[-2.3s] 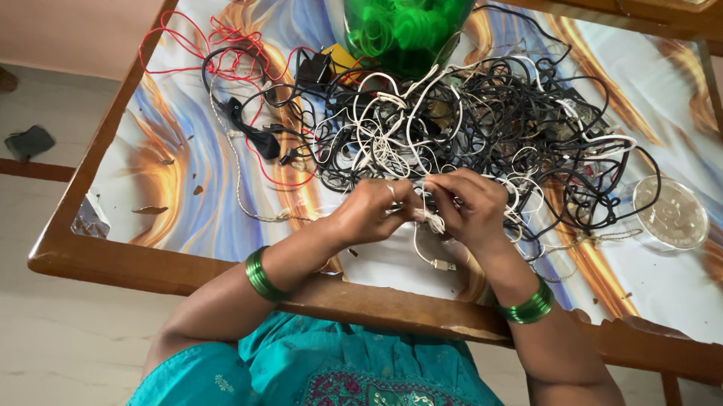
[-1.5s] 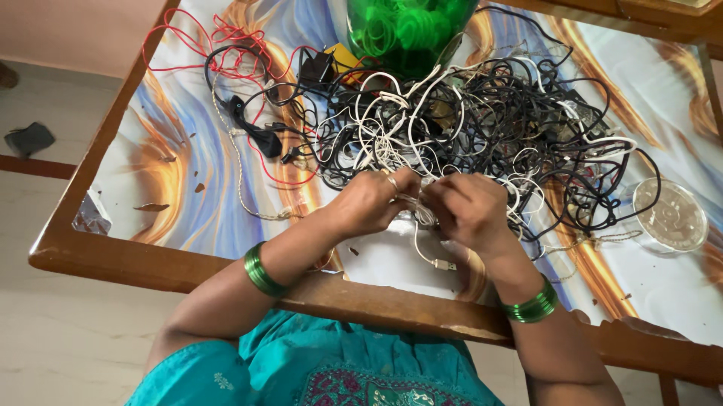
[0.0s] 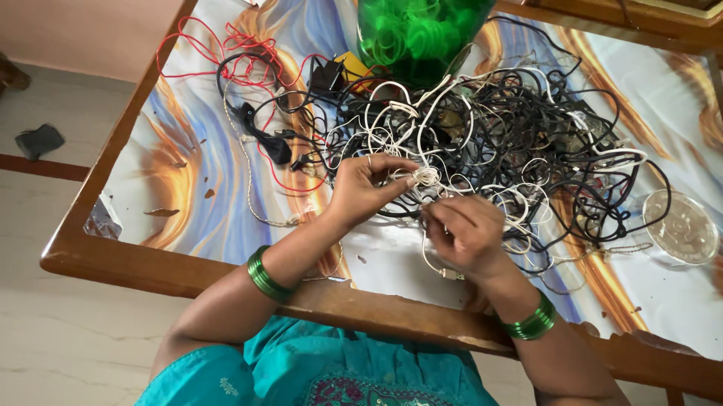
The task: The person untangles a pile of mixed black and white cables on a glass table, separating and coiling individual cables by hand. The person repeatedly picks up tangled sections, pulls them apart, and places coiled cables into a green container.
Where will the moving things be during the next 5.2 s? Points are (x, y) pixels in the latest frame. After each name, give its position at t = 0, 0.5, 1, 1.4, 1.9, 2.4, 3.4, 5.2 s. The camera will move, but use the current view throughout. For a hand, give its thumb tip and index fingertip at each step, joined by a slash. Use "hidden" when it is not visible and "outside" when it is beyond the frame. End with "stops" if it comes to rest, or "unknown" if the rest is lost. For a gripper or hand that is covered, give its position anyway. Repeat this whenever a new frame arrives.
small coiled white cable: (425, 178) (430, 200) outside hidden hidden hidden hidden hidden
thick white charging cable: (427, 115) (427, 115) (427, 115) (427, 115) (427, 115) (421, 125) (409, 129) (536, 77)
left hand: (411, 182)/(413, 167) (419, 198)/(422, 188) (391, 159)/(386, 139) (391, 169)/(392, 153) (412, 210)/(416, 174) (366, 162)/(376, 149) (408, 220)/(414, 206) (317, 59)/(295, 51)
right hand: (427, 210)/(428, 206) (423, 206)/(423, 182) outside unknown

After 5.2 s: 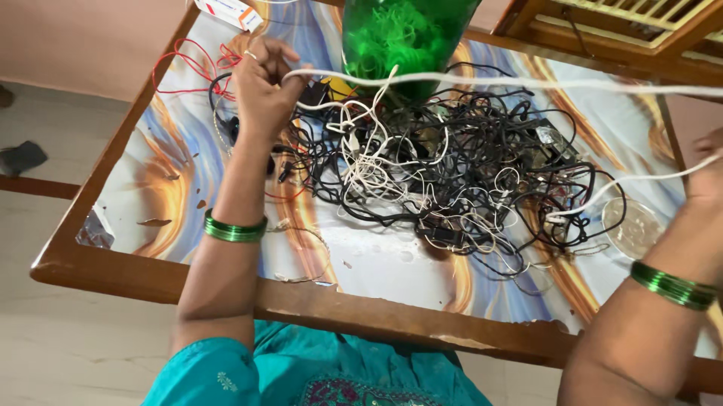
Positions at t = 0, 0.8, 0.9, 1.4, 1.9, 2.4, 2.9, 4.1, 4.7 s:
thick white charging cable: (508, 82) (526, 110) (504, 137) (528, 134) (504, 124) (530, 151) (505, 123) (520, 147) (419, 157)
left hand: (311, 66)/(291, 59) (433, 164)/(423, 162) (423, 148)/(418, 151) (439, 162)/(433, 177) (385, 119)/(406, 129) (414, 156)/(413, 170) (423, 159)/(422, 195) (432, 166)/(425, 201) (422, 131)/(425, 125)
right hand: (718, 124)/(705, 127) (483, 163)/(477, 163) (530, 147)/(525, 150) (460, 164)/(466, 137) (423, 177)/(413, 171) (444, 173)/(448, 167) (423, 176)/(419, 171) (440, 164)/(440, 153) (429, 180)/(433, 176)

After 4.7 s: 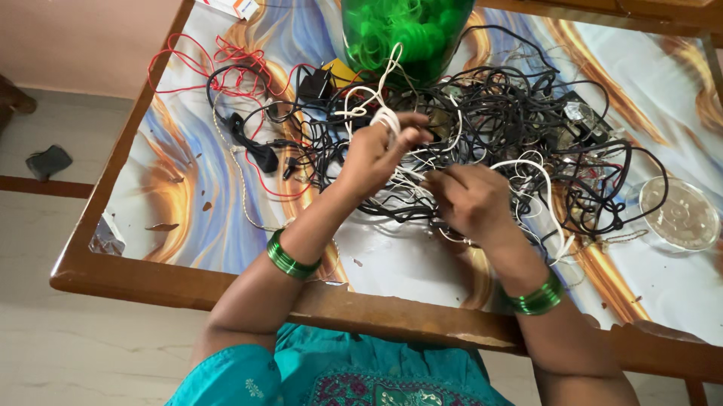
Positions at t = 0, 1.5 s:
left hand: (415, 130)/(421, 122) (437, 184)/(404, 189)
right hand: (426, 181)/(430, 176) (455, 168)/(455, 163)

